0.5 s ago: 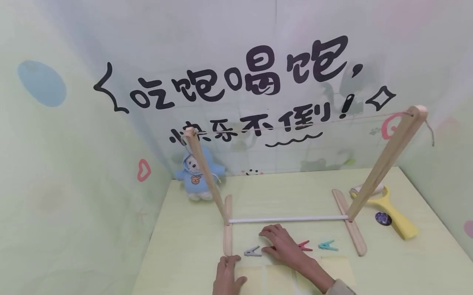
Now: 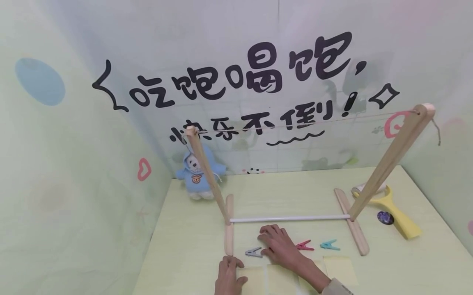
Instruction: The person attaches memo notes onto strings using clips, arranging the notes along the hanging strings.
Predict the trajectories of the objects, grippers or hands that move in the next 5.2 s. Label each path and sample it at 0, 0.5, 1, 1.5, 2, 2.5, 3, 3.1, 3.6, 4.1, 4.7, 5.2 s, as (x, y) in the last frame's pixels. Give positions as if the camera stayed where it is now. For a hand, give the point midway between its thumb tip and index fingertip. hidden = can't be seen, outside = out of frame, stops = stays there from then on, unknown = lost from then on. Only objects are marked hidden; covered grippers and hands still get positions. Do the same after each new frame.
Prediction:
gray clothespin: (253, 252) (253, 252) (254, 251) (259, 242) (265, 221) (278, 187) (272, 141) (269, 134) (254, 118) (248, 119) (241, 123) (239, 125)
yellow memo note: (253, 280) (253, 281) (248, 278) (245, 267) (246, 247) (247, 203) (244, 163) (246, 158) (245, 143) (244, 143) stops
left hand: (247, 276) (247, 276) (244, 277) (242, 265) (241, 243) (239, 201) (233, 157) (233, 151) (232, 137) (228, 135) stops
right hand: (261, 247) (259, 253) (260, 253) (261, 242) (267, 223) (282, 189) (279, 138) (277, 130) (261, 110) (250, 114) (242, 119) (239, 124)

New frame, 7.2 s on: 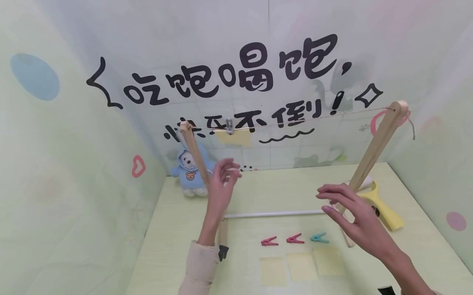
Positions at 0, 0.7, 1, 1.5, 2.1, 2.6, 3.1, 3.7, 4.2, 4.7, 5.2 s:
red clothespin: (269, 242) (269, 242) (269, 242) (269, 242) (269, 242) (269, 241) (271, 238) (276, 228) (292, 191) (300, 162) (293, 125)
yellow memo note: (273, 270) (273, 270) (273, 270) (273, 270) (273, 269) (273, 265) (270, 257) (269, 251) (266, 207) (271, 167) (274, 148)
left hand: (237, 165) (265, 250) (266, 257) (266, 265) (266, 265) (265, 263) (262, 258) (261, 248) (257, 206) (260, 167) (263, 148)
right hand: (322, 206) (308, 207) (287, 217) (273, 241) (274, 246) (277, 243) (274, 238) (280, 227) (296, 191) (306, 157) (301, 118)

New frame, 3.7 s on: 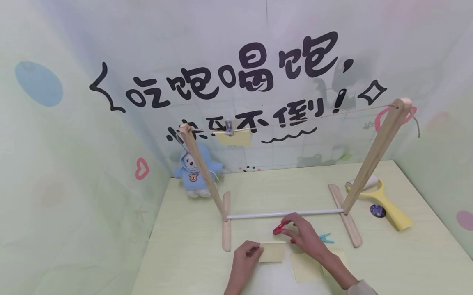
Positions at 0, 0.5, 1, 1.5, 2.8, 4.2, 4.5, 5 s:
red clothespin: (279, 229) (293, 191) (299, 162) (292, 125) (271, 120) (272, 132) stops
yellow memo note: (272, 252) (269, 208) (272, 167) (275, 147) (271, 141) (272, 142) (272, 141) (267, 115)
left hand: (265, 249) (259, 207) (261, 168) (263, 148) (259, 138) (260, 145) (260, 150) (264, 156)
right hand: (283, 228) (298, 191) (306, 157) (300, 118) (277, 113) (336, 163) (349, 185) (357, 218)

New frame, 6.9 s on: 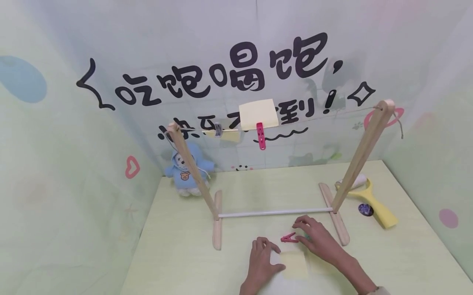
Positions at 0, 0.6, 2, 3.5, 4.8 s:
red clothespin: (288, 238) (287, 238) (301, 218) (310, 127) (304, 116)
yellow memo note: (294, 265) (292, 263) (287, 246) (300, 147) (299, 137)
left hand: (284, 262) (283, 262) (280, 247) (286, 147) (287, 136)
right hand: (296, 236) (291, 240) (303, 217) (319, 122) (310, 111)

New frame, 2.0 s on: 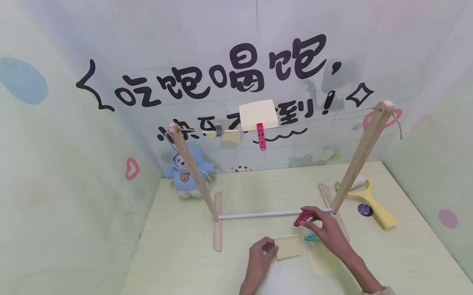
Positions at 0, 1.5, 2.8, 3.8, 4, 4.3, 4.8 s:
red clothespin: (301, 218) (310, 127) (304, 116) (300, 119) (300, 120) (302, 126) (302, 126)
yellow memo note: (287, 247) (299, 147) (298, 137) (298, 138) (298, 138) (298, 137) (298, 133)
left hand: (280, 248) (286, 147) (287, 137) (292, 139) stops
right hand: (303, 218) (319, 122) (309, 111) (304, 117) (304, 117) (332, 129) (361, 192)

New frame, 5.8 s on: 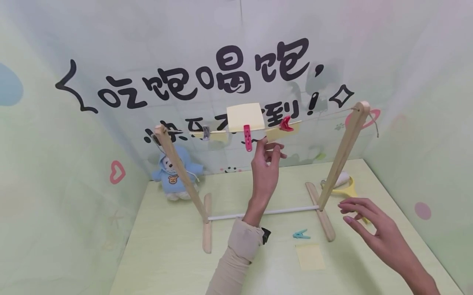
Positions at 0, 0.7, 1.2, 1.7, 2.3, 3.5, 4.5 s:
teal clothespin: (301, 234) (301, 234) (301, 234) (301, 234) (302, 233) (313, 227) (340, 208)
yellow memo note: (282, 133) (282, 120) stops
yellow memo note: (310, 256) (310, 256) (310, 256) (310, 256) (310, 256) (314, 261) (310, 216)
left hand: (279, 143) (277, 175) (292, 249) (302, 255) (303, 255) (304, 256) (299, 214)
right hand: (345, 217) (332, 231) (328, 234) (308, 228) (308, 234) (317, 227) (341, 208)

